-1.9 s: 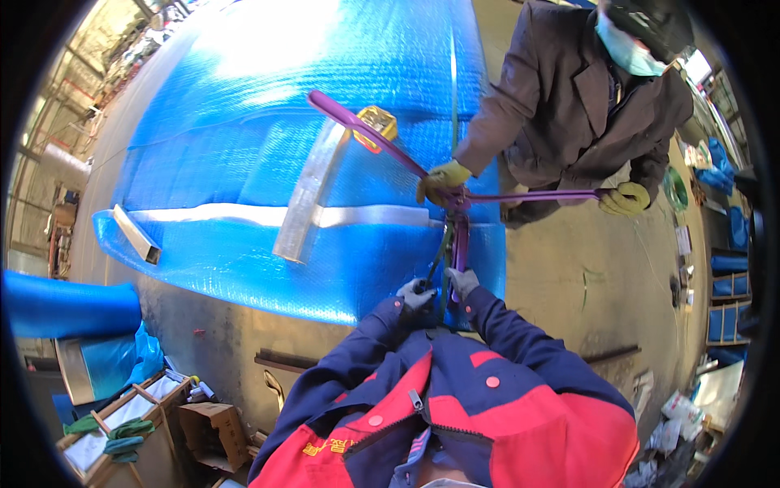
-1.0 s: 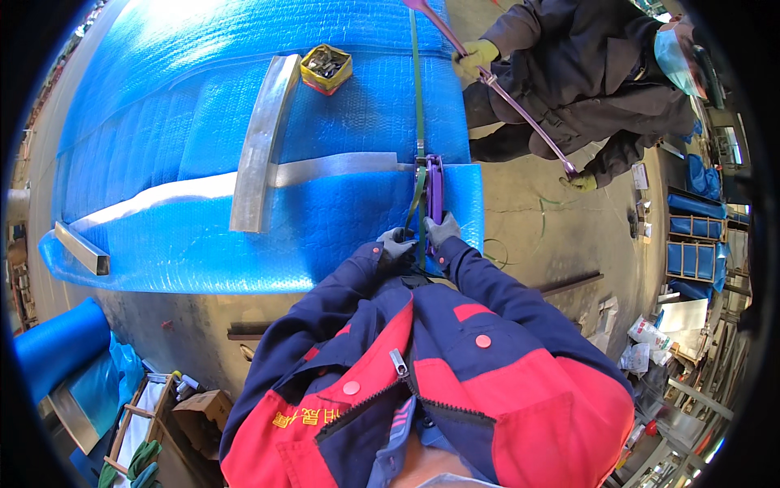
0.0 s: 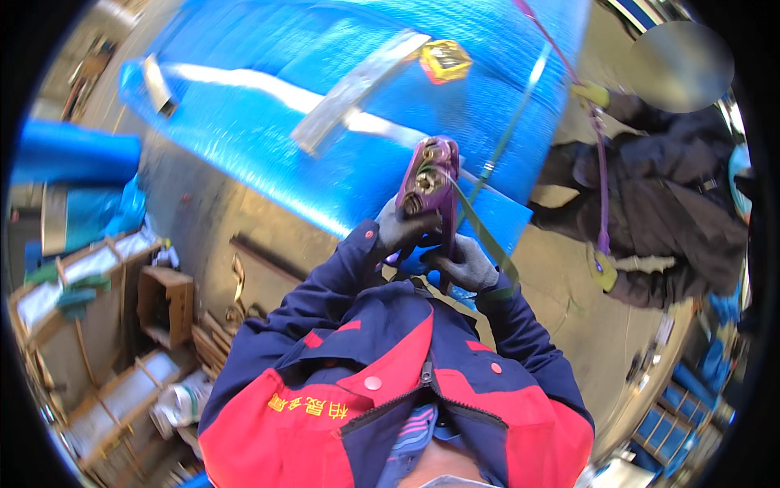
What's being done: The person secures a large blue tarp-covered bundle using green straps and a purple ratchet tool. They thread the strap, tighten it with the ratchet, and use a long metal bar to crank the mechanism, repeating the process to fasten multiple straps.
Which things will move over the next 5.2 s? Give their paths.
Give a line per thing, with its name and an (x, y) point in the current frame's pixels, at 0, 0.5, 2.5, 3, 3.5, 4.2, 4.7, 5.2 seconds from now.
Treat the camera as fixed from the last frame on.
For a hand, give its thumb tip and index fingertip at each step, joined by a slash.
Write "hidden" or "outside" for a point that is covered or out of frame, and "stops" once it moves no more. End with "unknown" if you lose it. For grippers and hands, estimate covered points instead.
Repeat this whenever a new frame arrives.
purple ratchet strap tensioner: (431, 195) (335, 218) (350, 207) (401, 158) (398, 157) stops
short green strap offcut: (480, 229) (408, 197) (456, 286) (423, 213) (538, 314) (570, 159) (585, 38) (638, 104)
left hand: (436, 232)/(438, 206) (341, 250)/(324, 219) (363, 221)/(363, 211) (401, 165)/(402, 152) (419, 170)/(431, 131) (427, 16)/(424, 14) (306, 81)/(290, 50) (273, 304)/(270, 303)
right hand: (433, 258)/(425, 241) (404, 228)/(400, 215) (414, 253)/(420, 232) (389, 184)/(399, 177) (514, 226)/(491, 210) (566, 310)/(569, 307) (645, 144)/(658, 140) (583, 283)/(586, 250)

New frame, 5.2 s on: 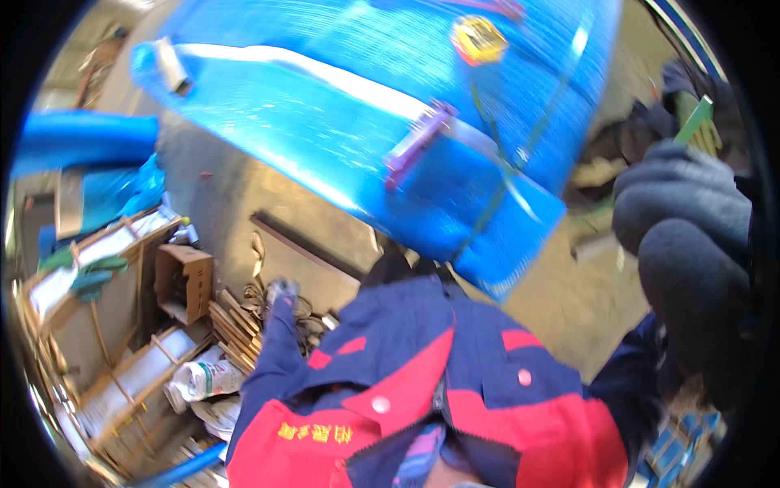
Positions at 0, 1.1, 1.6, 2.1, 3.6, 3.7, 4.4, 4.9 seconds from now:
left hand: (292, 284)/(289, 283) (308, 261)/(309, 260) (310, 267)/(312, 264) (313, 305)/(315, 300) (235, 103)/(235, 82) (237, 101)/(240, 81) (190, 61)/(181, 77) (188, 67)/(184, 70)

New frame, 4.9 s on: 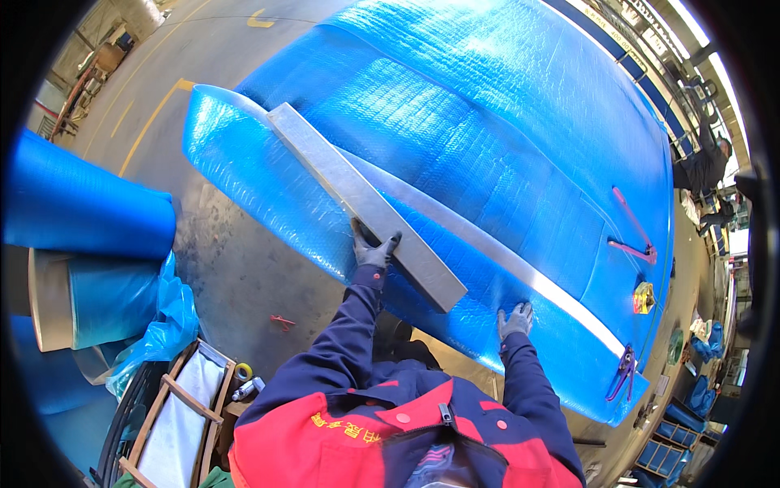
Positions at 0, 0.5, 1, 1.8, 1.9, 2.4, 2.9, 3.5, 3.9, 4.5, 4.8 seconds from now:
long rectangular metal bar: (366, 205) (319, 233) (290, 148) (337, 115) (338, 119) (344, 101) (336, 105) stops
left hand: (397, 234)/(354, 218) (328, 265)/(301, 238) (284, 161)/(270, 144) (327, 120)/(327, 104) (328, 121)/(328, 106) (339, 155)/(338, 129) (450, 290)/(459, 263) (467, 304)/(467, 275) (476, 350)/(473, 322) (468, 344)/(466, 314) (460, 341)/(457, 313)
right hand: (501, 311)/(523, 303) (500, 312)/(523, 304) (503, 313)/(525, 305) (505, 320)/(527, 311) (505, 321)/(527, 312) (501, 315)/(522, 307) (538, 310)/(558, 299) (542, 305)/(549, 300) (538, 308)/(548, 297) (537, 349)/(535, 347) (528, 342)/(529, 339)

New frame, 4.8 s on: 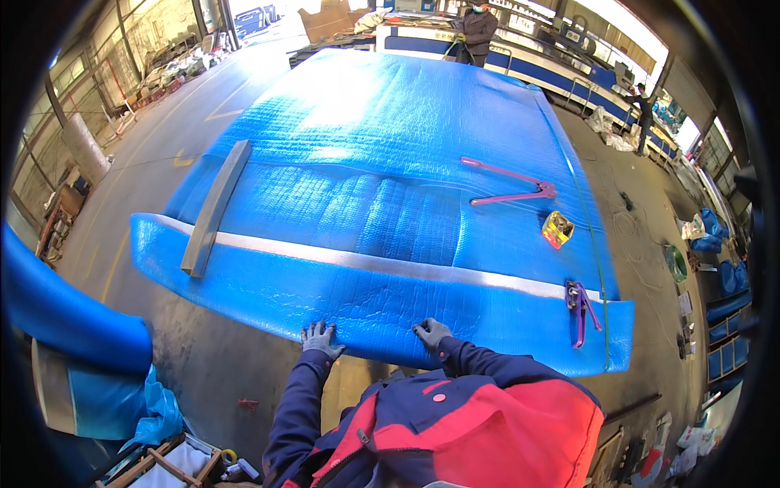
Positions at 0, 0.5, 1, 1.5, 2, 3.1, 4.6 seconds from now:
left hand: (344, 348)/(333, 325) (338, 346)/(323, 327) (339, 339)/(321, 325) (347, 339)/(326, 323) (363, 331)/(340, 312) (362, 327)/(340, 309) (364, 406)/(359, 407)
right hand: (414, 327)/(423, 327) (448, 313)/(460, 301) (460, 299)/(470, 285) (455, 296)/(463, 290) (454, 294)/(463, 285) (436, 315)/(446, 298) (389, 388)/(394, 381)

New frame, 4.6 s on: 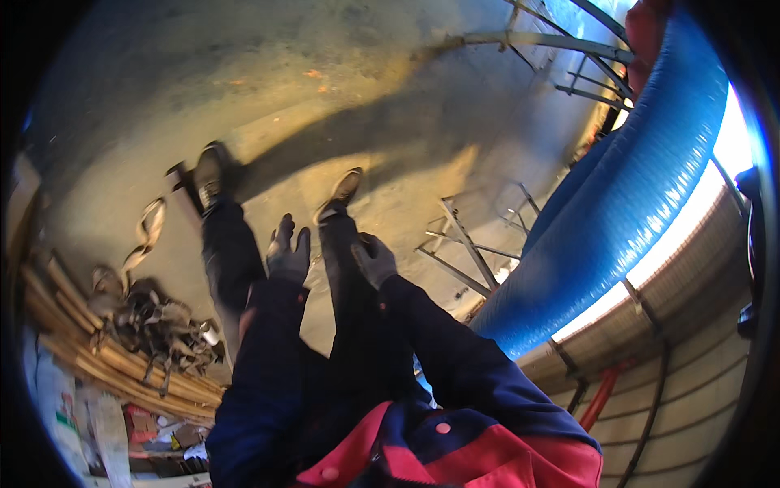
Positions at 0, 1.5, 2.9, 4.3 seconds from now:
long green strap: hidden (490, 159) (415, 139) (541, 386)
left hand: (305, 231)/(289, 214) (319, 162)/(302, 137) (351, 122)/(359, 128) (500, 344)/(503, 332)
right hand: (353, 248)/(358, 239) (386, 190)/(388, 186) (384, 141)/(376, 136) (538, 402)/(541, 395)

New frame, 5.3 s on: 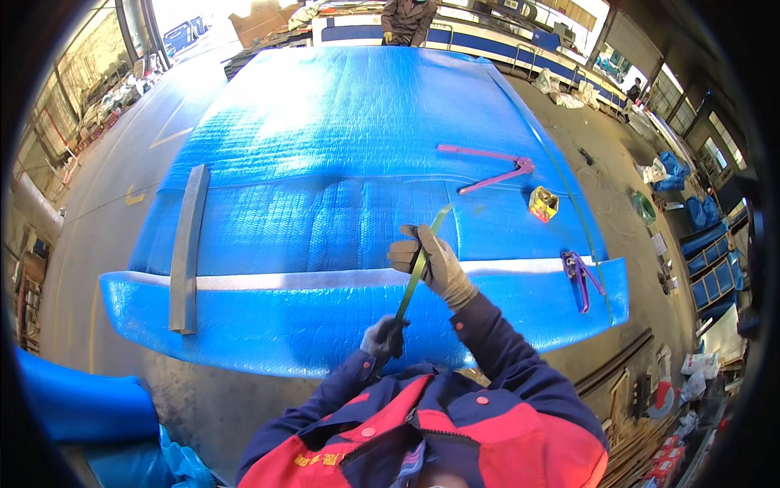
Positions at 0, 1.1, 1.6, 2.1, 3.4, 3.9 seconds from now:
purple ratchet strap tensioner: (579, 278) (579, 278) (579, 278) (579, 278) (515, 280) (390, 283)
long green strap: (414, 278) (413, 252) (395, 247) (406, 251) (358, 274) (357, 269)
left hand: (396, 330)/(402, 329) (397, 311)/(406, 309) (381, 296)/(393, 293) (389, 292)/(394, 291) (362, 288)/(357, 280) (360, 282)/(357, 273)
right hand: (420, 229)/(408, 231) (413, 218)/(403, 220) (401, 223)/(393, 221) (414, 226)/(404, 231) (517, 294)/(517, 295) (388, 299)/(394, 301)

